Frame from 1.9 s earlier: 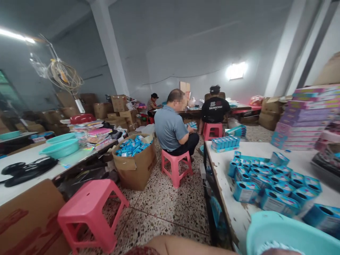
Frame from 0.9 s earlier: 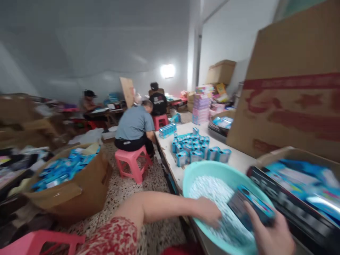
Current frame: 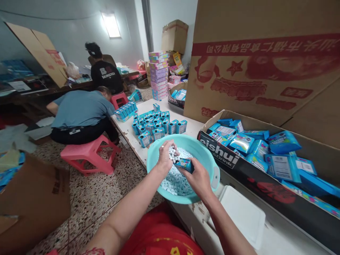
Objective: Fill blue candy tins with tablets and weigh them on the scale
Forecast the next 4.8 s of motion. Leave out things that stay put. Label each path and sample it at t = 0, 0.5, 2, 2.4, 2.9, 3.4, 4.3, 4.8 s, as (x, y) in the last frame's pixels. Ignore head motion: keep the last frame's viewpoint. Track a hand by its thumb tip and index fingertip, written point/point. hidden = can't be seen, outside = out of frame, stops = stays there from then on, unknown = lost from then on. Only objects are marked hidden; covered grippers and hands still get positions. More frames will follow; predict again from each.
blue candy tin: (184, 165) (183, 166) (186, 165) (186, 163) (196, 167) (196, 165) (185, 169) (243, 196)
left hand: (175, 140)/(172, 145) (179, 140)/(176, 147) (183, 139)/(182, 145) (184, 142)/(183, 142) (180, 140)/(179, 140) (182, 193)/(182, 187) (178, 138)/(175, 149) (178, 173)/(179, 163)
right hand: (180, 166)/(183, 163) (180, 168)/(184, 164) (184, 167)/(187, 162) (184, 166)/(187, 162) (194, 168)/(198, 161) (194, 167)/(199, 162) (182, 172)/(186, 167) (243, 197)/(253, 191)

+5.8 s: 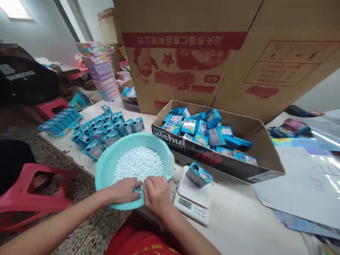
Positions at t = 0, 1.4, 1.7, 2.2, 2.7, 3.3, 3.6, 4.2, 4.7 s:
blue candy tin: hidden (160, 167) (142, 168) (143, 156) (142, 168) (141, 172) stops
left hand: (141, 193)/(140, 192) (127, 152)/(128, 155) (117, 142)/(117, 145) (130, 158)/(132, 158) (126, 154)/(126, 156) (124, 144)/(125, 151) (126, 146)/(126, 152) (130, 147)/(131, 153) (132, 148)/(133, 153)
right hand: (145, 184)/(145, 187) (158, 165)/(164, 154) (141, 169)/(146, 159) (144, 155)/(154, 144) (140, 173)/(143, 163) (137, 178)/(141, 169) stops

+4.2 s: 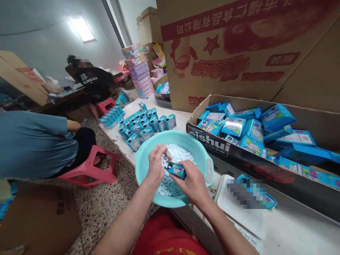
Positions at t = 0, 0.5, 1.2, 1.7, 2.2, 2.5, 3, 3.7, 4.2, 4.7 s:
blue candy tin: (176, 170) (176, 171) (177, 171) (182, 166) (183, 166) (183, 166) (176, 171) (178, 170) (178, 168) (179, 173)
left hand: (167, 144)/(167, 150) (169, 146)/(169, 150) (170, 150)/(169, 154) (168, 152)/(168, 153) (184, 194)/(185, 186) (175, 192)/(173, 191) (157, 148)/(159, 151) (168, 143)/(168, 148) (172, 146)/(168, 147) (172, 145)/(169, 146)
right hand: (172, 174)/(175, 168) (172, 174)/(175, 167) (173, 174)/(176, 168) (176, 167)/(182, 162) (179, 165)/(184, 161) (179, 166)/(185, 162) (174, 173)/(177, 168) (172, 172)/(177, 166) (173, 171)/(177, 165) (174, 173)/(177, 169)

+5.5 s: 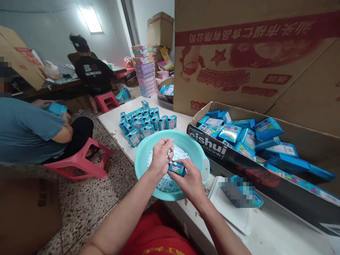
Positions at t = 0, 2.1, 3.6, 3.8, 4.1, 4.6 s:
blue candy tin: (176, 168) hidden hidden outside outside (310, 251)
left hand: (177, 138)/(173, 140) (159, 152)/(157, 159) (163, 159)/(161, 164) (166, 160)/(163, 161) (167, 160)/(166, 161) (169, 161)/(168, 162)

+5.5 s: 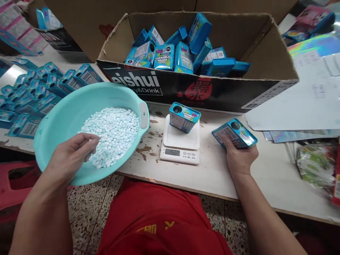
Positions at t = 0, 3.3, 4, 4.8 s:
blue candy tin: (234, 135) (187, 124) (187, 124) (143, 106)
right hand: (222, 136)/(233, 135) (236, 131)/(231, 128) (219, 129)/(218, 130) (116, 117)/(131, 98)

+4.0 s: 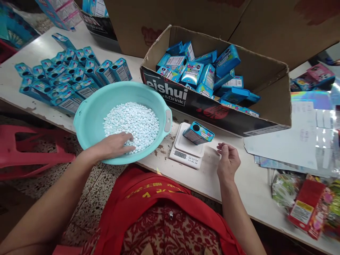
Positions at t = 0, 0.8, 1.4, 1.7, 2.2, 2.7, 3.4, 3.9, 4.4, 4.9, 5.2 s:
blue candy tin: (198, 133) (176, 115) (134, 128) (135, 130) (200, 137) (196, 137) (196, 137) (196, 138) (148, 128) (136, 130) (148, 132)
right hand: (225, 145)/(223, 145) (167, 125)/(177, 112) (129, 133)/(131, 126) (131, 135)/(134, 126) (198, 140)/(204, 133) (224, 144)/(227, 134) (219, 144)/(219, 143) (197, 144)/(207, 134) (146, 135)/(149, 124) (132, 135)/(134, 127) (145, 141)/(150, 129)

